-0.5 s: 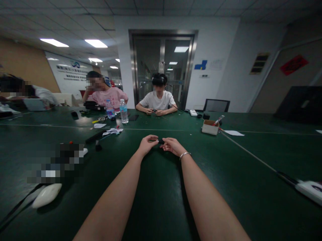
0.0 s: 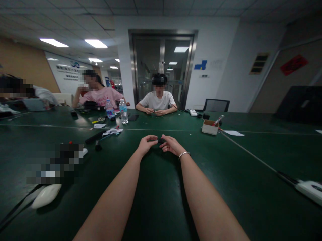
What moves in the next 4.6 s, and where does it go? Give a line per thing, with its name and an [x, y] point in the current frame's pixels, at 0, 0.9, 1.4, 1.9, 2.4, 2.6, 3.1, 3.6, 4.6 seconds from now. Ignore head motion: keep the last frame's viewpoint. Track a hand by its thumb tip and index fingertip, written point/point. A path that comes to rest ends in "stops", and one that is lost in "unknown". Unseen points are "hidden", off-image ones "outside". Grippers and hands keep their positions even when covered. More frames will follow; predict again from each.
right hand: [162, 138]/[161, 138] [162, 140]/[162, 134] [162, 140]/[162, 138] [161, 140]/[162, 135] [161, 141]/[161, 138] [161, 141]/[162, 136] [161, 143]/[160, 138] [159, 146]/[158, 144] [157, 148]/[158, 145]

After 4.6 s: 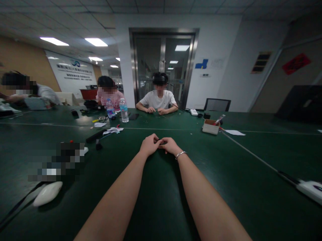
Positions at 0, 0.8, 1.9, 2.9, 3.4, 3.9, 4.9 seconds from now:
small black charger plug: [99, 146] [99, 146] [99, 146] hidden hidden hidden [161, 144]
left hand: [161, 141]/[159, 141] [159, 141]/[159, 141] [160, 135]/[156, 131] [104, 137]/[102, 134] [109, 140]/[110, 139] [163, 141]/[165, 140] [161, 138]/[162, 139]
right hand: [158, 147]/[159, 145] [156, 147]/[159, 145] [205, 142]/[209, 134] [230, 145]/[233, 145] [230, 147]/[230, 146] unknown

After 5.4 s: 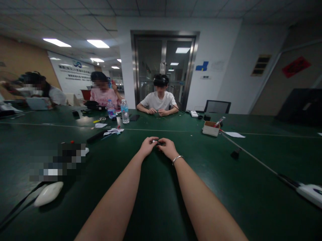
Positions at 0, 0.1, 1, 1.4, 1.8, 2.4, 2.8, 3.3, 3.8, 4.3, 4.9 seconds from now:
left hand: [157, 142]/[158, 139] [157, 142]/[158, 138] [158, 138]/[157, 145] [157, 138]/[157, 144] [157, 138]/[158, 138] stops
right hand: [157, 146]/[157, 143] [158, 146]/[158, 142] [161, 143]/[163, 140] stops

